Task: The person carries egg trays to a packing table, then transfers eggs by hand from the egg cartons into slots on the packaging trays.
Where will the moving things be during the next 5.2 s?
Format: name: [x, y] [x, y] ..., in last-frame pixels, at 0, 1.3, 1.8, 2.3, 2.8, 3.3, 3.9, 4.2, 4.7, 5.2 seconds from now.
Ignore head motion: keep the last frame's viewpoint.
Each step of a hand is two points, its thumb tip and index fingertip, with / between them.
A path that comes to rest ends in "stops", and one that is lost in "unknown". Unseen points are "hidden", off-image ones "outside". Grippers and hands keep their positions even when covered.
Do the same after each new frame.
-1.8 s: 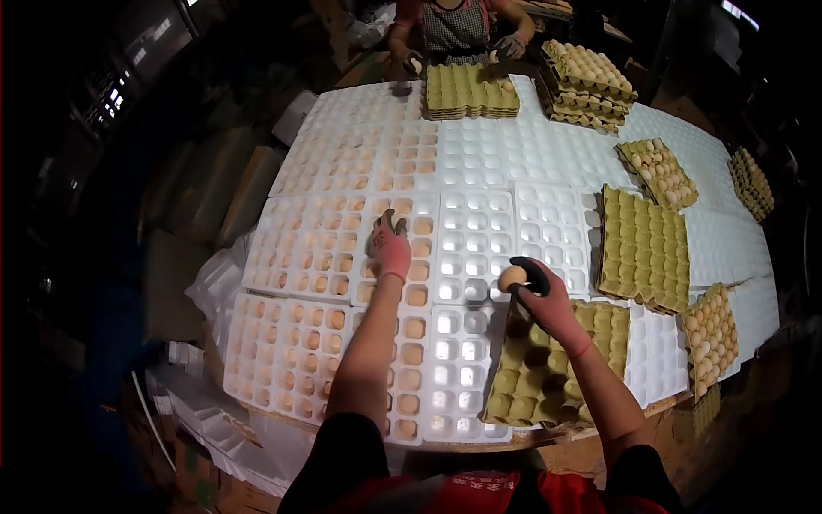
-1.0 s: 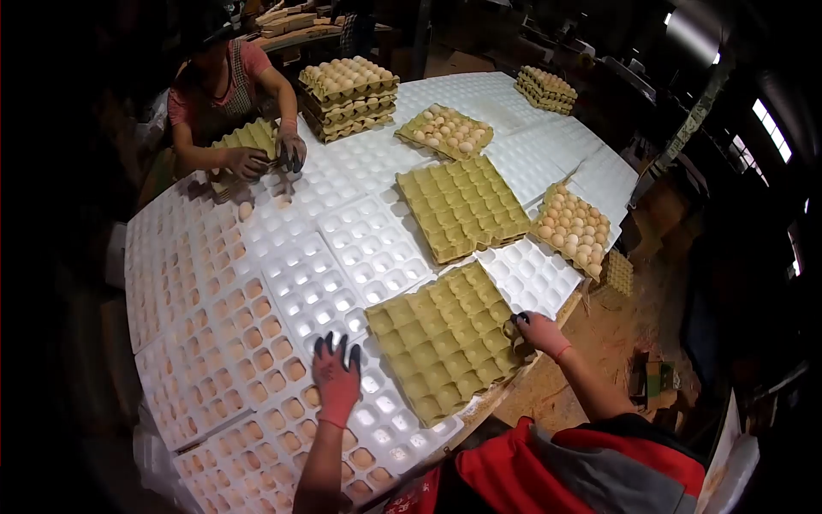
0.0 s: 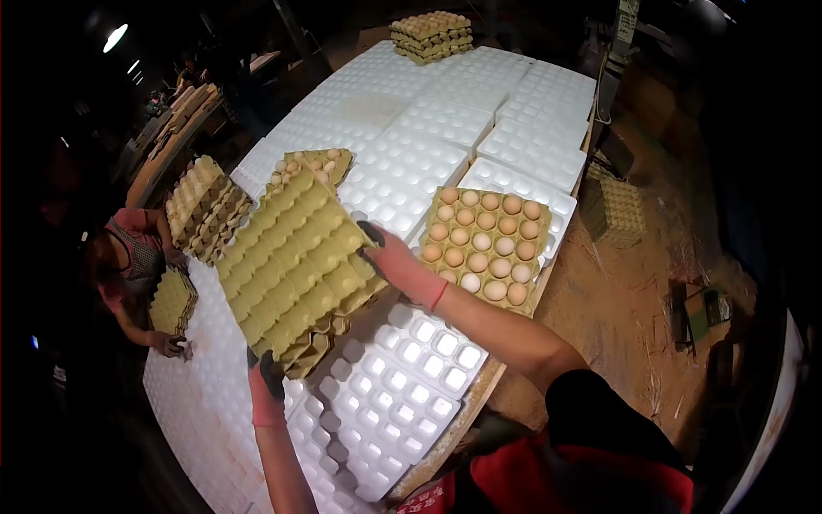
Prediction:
empty green pulp egg tray: [298, 267] [463, 106] stops
stack of empty green egg trays: [315, 337] [465, 114] stops
green pulp carton tray of eggs: [483, 249] [282, 445] outside stops
pair of pale eggs: hidden hidden hidden hidden hidden hidden outside outside [231, 507] [312, 507]
left hand: [275, 353]/[275, 334] [265, 502]/[255, 489] outside outside outside outside/[276, 510] outside/[242, 511] outside/[228, 508] [239, 511]/[233, 504] outside/[306, 509]
right hand: [364, 246]/[357, 223] [287, 430]/[273, 403] outside/[261, 509] outside [275, 488]/[262, 479] outside/[246, 510] [249, 503]/[236, 494] [236, 494]/[229, 489] [293, 487]/[277, 477] [319, 506]/[299, 499]

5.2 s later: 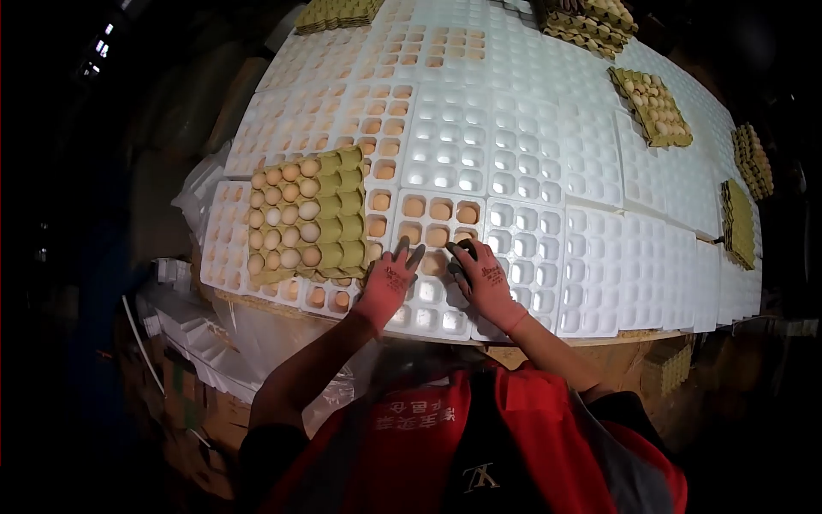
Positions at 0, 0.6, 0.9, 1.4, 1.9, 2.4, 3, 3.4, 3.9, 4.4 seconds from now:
pair of pale eggs: hidden hidden hidden [261, 228] [307, 242] [401, 311] hidden hidden hidden hidden
pair of pale eggs: hidden hidden hidden [296, 194] [437, 283] [459, 311] hidden hidden hidden hidden
pair of pale eggs: hidden hidden hidden hidden hidden hidden [268, 190] [266, 171] [302, 158] [426, 112]
left hand: [389, 268]/[396, 251] [278, 280]/[275, 263] [278, 266]/[273, 246] [264, 230]/[270, 214] [304, 243]/[306, 233] [404, 336]/[411, 313] [281, 208]/[277, 189] [273, 183]/[270, 161] [293, 144]/[311, 151] [432, 128]/[435, 105]
right hand: [462, 274]/[458, 247] [314, 279]/[300, 264] [303, 226]/[304, 216] [301, 216]/[291, 195] [428, 294]/[433, 264] [457, 333]/[449, 310] [301, 205]/[290, 189] [303, 164]/[306, 152] [404, 156]/[410, 136] [448, 163]/[454, 144]

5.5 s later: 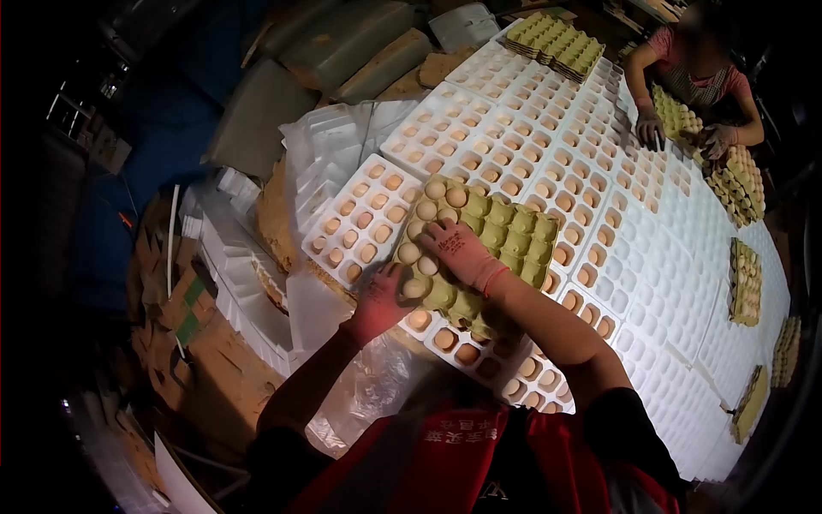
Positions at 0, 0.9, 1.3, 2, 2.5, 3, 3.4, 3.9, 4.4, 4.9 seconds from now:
pair of pale eggs: hidden [407, 264] [458, 260] [628, 236] hidden hidden hidden hidden hidden hidden
pair of pale eggs: hidden hidden hidden hidden hidden [406, 246] [409, 226] [511, 266] [622, 295] [631, 302]
left hand: [410, 290]/[413, 274] [401, 267]/[405, 251] [460, 247]/[461, 253] [623, 248]/[638, 232] [627, 286]/[635, 265] [398, 268]/[407, 248] [410, 244]/[417, 221] [508, 247]/[520, 260] [620, 303]/[631, 288] [445, 253]/[426, 225]
right hand: [440, 252]/[423, 237] [467, 192]/[472, 180] [639, 218]/[648, 209] [650, 274]/[663, 262] [656, 276]/[666, 260] [429, 222]/[408, 211] [422, 192]/[426, 180] [639, 280]/[648, 273] [647, 331]/[655, 318] [623, 329]/[642, 314]

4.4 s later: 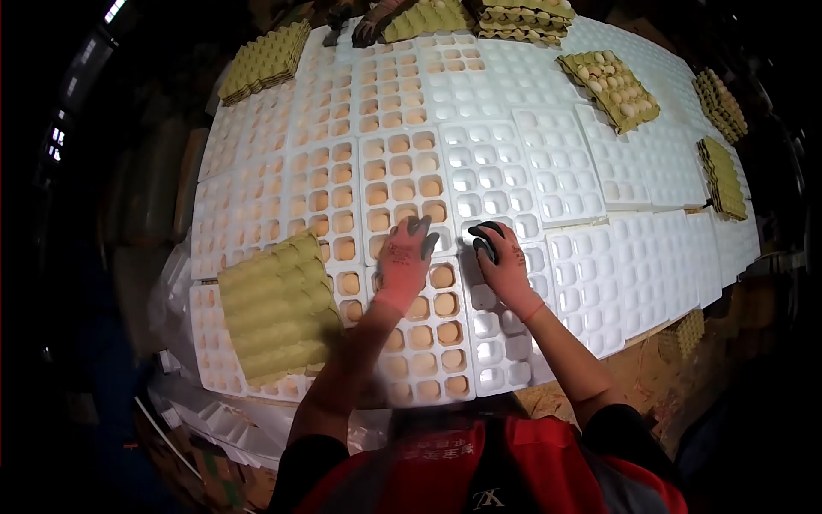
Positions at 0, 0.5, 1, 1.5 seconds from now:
green pulp carton tray of eggs: [279, 308] [284, 308] [258, 276] [544, 225]
left hand: [427, 246]/[426, 223] [249, 334]/[222, 326] [280, 335]/[264, 319] [547, 300]/[542, 279]
right hand: [476, 251]/[474, 230] [441, 274]/[449, 244] [438, 262]/[440, 252] [654, 356]/[655, 343]

